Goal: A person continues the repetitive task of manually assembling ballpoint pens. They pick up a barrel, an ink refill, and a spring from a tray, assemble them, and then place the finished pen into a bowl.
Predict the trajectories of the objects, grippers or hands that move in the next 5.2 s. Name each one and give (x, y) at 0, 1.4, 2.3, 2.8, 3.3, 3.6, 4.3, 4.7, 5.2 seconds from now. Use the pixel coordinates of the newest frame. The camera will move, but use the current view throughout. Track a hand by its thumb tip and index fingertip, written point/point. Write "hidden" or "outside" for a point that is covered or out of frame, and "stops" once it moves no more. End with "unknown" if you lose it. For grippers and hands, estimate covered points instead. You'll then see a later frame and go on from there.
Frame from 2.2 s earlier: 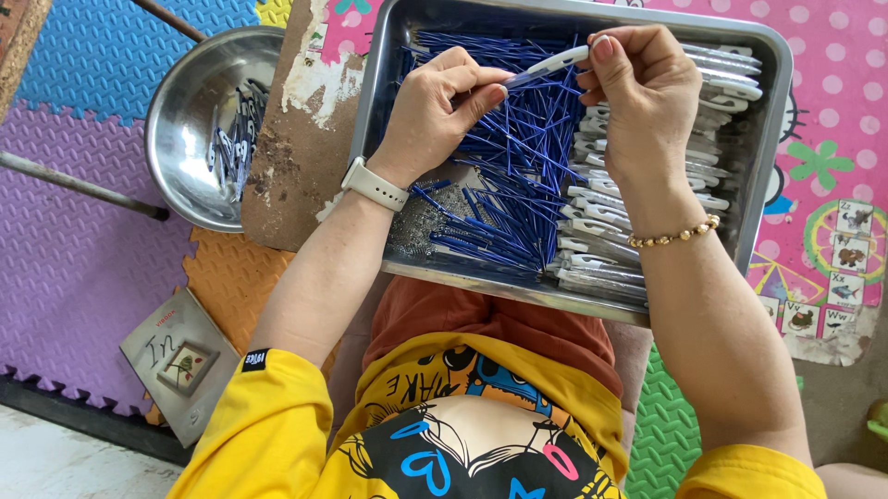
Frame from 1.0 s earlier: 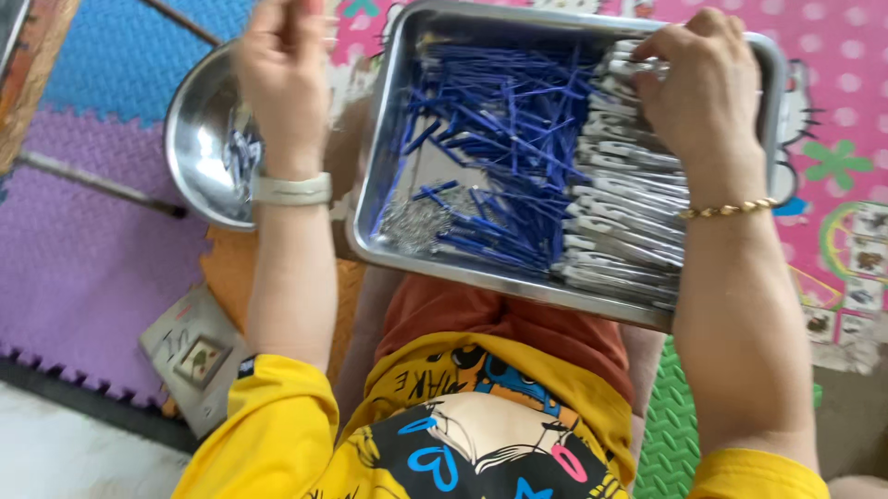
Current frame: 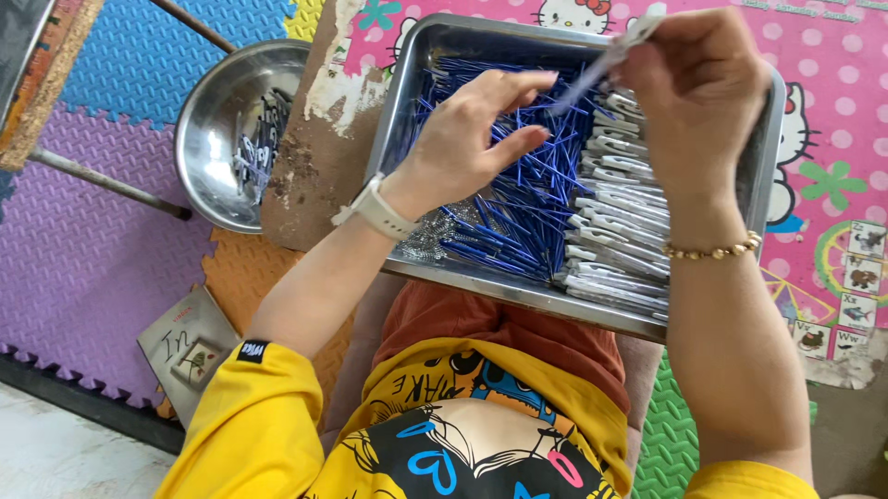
clear pen barrel with white clip: (604, 64) (511, 101) (498, 75) (502, 78) (501, 82) (501, 82) (495, 105) (500, 114) (495, 106)
thin blue ink refill: hidden hidden hidden hidden hidden hidden (601, 106) (594, 110) (583, 97)
left hand: (544, 137)/(550, 84) (497, 107)/(510, 96) (487, 90)/(496, 77) (489, 93)/(498, 81) (488, 93)/(496, 85) (488, 95)/(496, 85) (497, 112)/(499, 96) (498, 122)/(503, 105) (505, 112)/(499, 98)
right hand: (633, 46)/(644, 39) (576, 111)/(557, 102) (495, 231)/(494, 201) (497, 232)/(499, 215) (457, 235)/(449, 217) (472, 205)/(471, 193) (571, 110)/(572, 107) (568, 122)/(571, 113) (571, 120)/(565, 78)

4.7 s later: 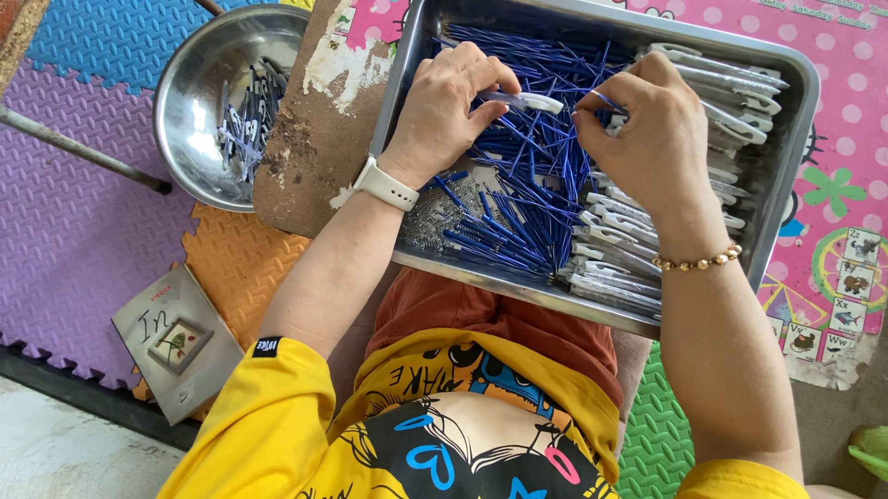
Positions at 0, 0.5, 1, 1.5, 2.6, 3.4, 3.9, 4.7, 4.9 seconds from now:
clear pen barrel with white clip: (511, 100) (509, 91) (517, 101) (523, 113) (506, 79) (490, 32) (485, 27) (515, 86) (518, 92)
thin blue ink refill: (608, 101) (600, 87) (628, 109) (659, 134) (634, 57) hidden hidden hidden hidden
left hand: (507, 108)/(515, 90) (519, 99)/(512, 83) (516, 110)/(519, 92) (531, 119)/(528, 101) (510, 87)/(508, 72) (495, 60)/(486, 39) (491, 51)/(480, 39) (519, 101)/(509, 88) (521, 105)/(511, 92)
right hand: (580, 112)/(583, 104) (585, 111)/(582, 66) (573, 117)/(570, 102) (578, 146)/(539, 54) (679, 34)/(707, 44) (547, 131)/(550, 124) (527, 165)/(518, 161) (602, 73)/(619, 64) (605, 71)/(623, 50)

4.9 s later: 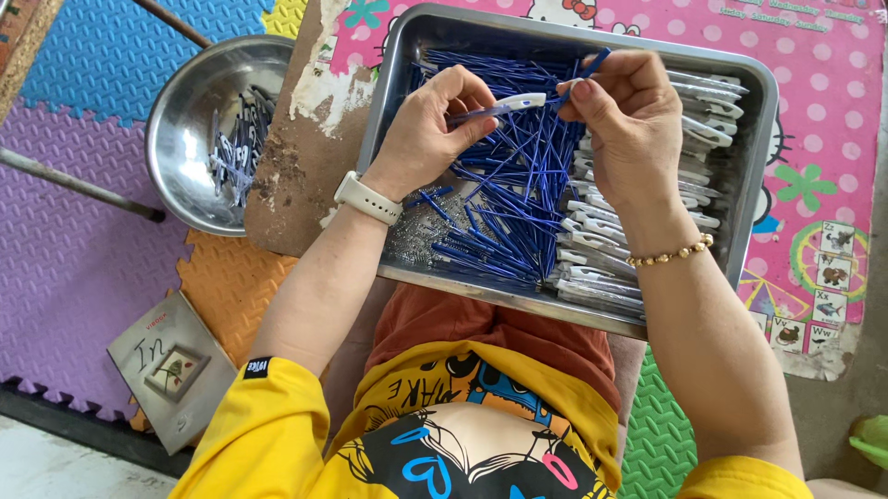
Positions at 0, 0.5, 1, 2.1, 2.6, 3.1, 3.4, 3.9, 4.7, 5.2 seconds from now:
short blue pen plunger: (584, 75) (575, 82) (566, 84) hidden hidden hidden hidden hidden hidden hidden
left hand: (500, 121)/(490, 109) (500, 122)/(489, 111) (499, 118)/(487, 108) (506, 118)/(496, 110) (502, 115)/(507, 100) (503, 115)/(508, 101) (504, 117)/(515, 92) (500, 117)/(509, 100) stops
right hand: (576, 85)/(593, 64) (575, 84)/(597, 63) (585, 76)/(590, 70) (556, 94)/(556, 96) (558, 94)/(551, 90) (562, 94)/(555, 89) (568, 92)/(563, 85) (563, 97)/(559, 92) (566, 92)/(569, 92) (564, 99)/(566, 97)

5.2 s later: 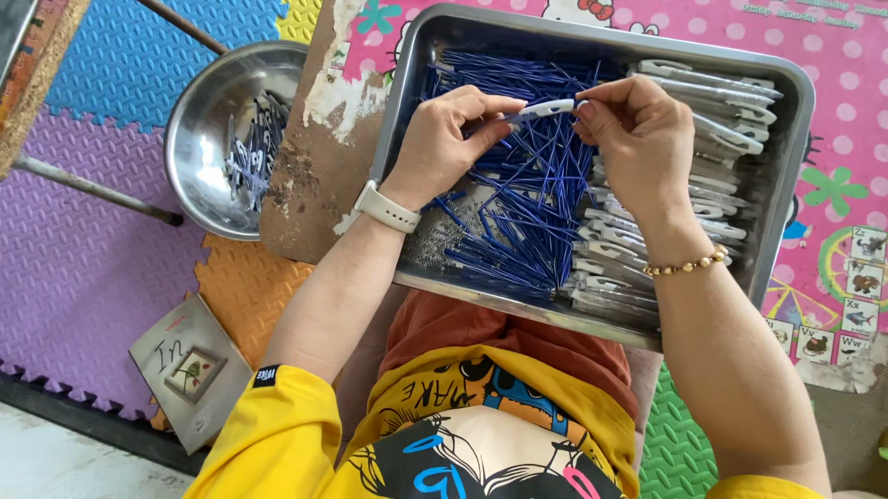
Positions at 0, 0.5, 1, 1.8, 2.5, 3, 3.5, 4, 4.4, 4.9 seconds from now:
clear pen barrel with white clip: (524, 114) (527, 115) (526, 120) (527, 120) (516, 145) (524, 127) (287, 30) (203, 127) hidden hidden
left hand: (513, 128)/(525, 104) (515, 127)/(528, 105) (516, 132)/(527, 111) (516, 133)/(529, 113) (517, 152)/(527, 147) (517, 136)/(519, 137) (284, 55)/(285, 39) (185, 137)/(177, 116) (344, 36)/outside (520, 99)/(525, 98)
right hand: (581, 103)/(583, 101) (575, 100)/(582, 107) (574, 103)/(580, 112) (574, 111)/(576, 115) (563, 109)/(563, 110) (570, 105)/(574, 106) (671, 77)/(663, 83) (629, 111)/(633, 100) (624, 126)/(623, 101) (647, 80)/(663, 83)

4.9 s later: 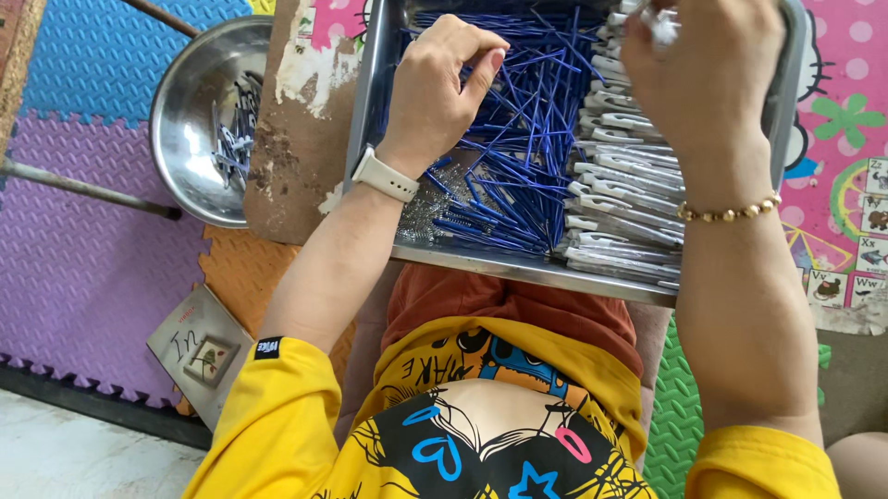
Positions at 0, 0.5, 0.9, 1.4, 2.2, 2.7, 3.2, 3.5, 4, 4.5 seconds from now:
clear pen barrel with white clip: (662, 25) (527, 57) (503, 35) (483, 41) (506, 62) (481, 36) (488, 36) (488, 35) (490, 38) (493, 40)
thin blue ink refill: hidden hidden hidden hidden (576, 33) (539, 87) (509, 131) (494, 154) hidden hidden
left hand: (499, 50)/(505, 49) (527, 81)/(533, 47) (499, 50)/(507, 24) (487, 48)/(494, 26) (507, 70)/(514, 48) (485, 47)/(482, 30) (488, 49)/(488, 23) (489, 49)/(487, 28) (494, 51)/(491, 32) (492, 52)/(498, 32)
right hand: (639, 15)/(657, 16) (554, 35)/(582, 35) (542, 52)/(565, 70) (488, 123)/(493, 125) outside (468, 190)/(470, 183) (459, 192)/(460, 182) (468, 171)/(461, 176) (473, 188)/(480, 181) (487, 191)/(493, 188)

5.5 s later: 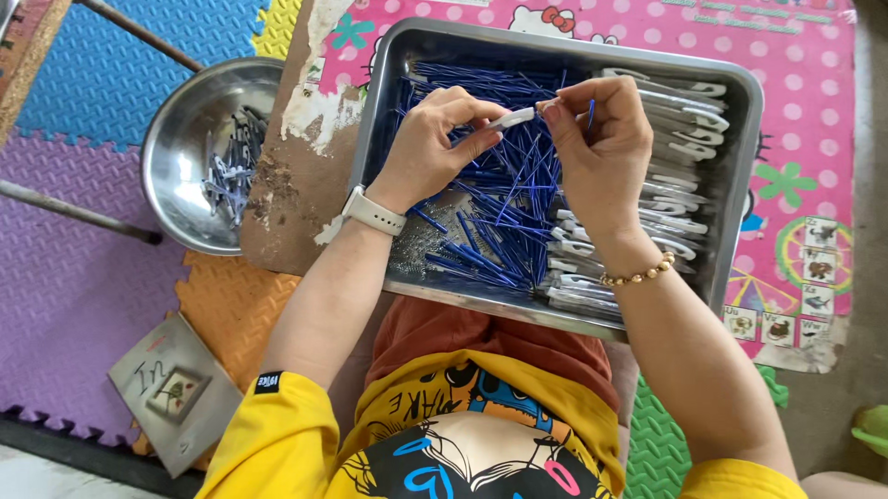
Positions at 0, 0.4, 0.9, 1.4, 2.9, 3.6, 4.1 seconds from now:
clear pen barrel with white clip: (499, 123) (504, 121) (497, 126) (499, 128) (500, 131) (503, 127) (478, 88)
thin blue ink refill: (591, 114) (583, 112) (621, 94) (612, 100) (588, 106) hidden hidden
left hand: (501, 135)/(509, 116) (502, 136)/(510, 118) (500, 136)/(507, 118) (503, 139)/(511, 119) (504, 139)/(511, 120) (502, 137)/(510, 118) (484, 107)/(482, 82)
right hand: (546, 103)/(567, 101) (541, 107)/(545, 106) (679, 79)/(619, 60) (660, 82)/(610, 67) (574, 101)/(619, 42) (514, 145)/(523, 76) (483, 184)/(479, 164)

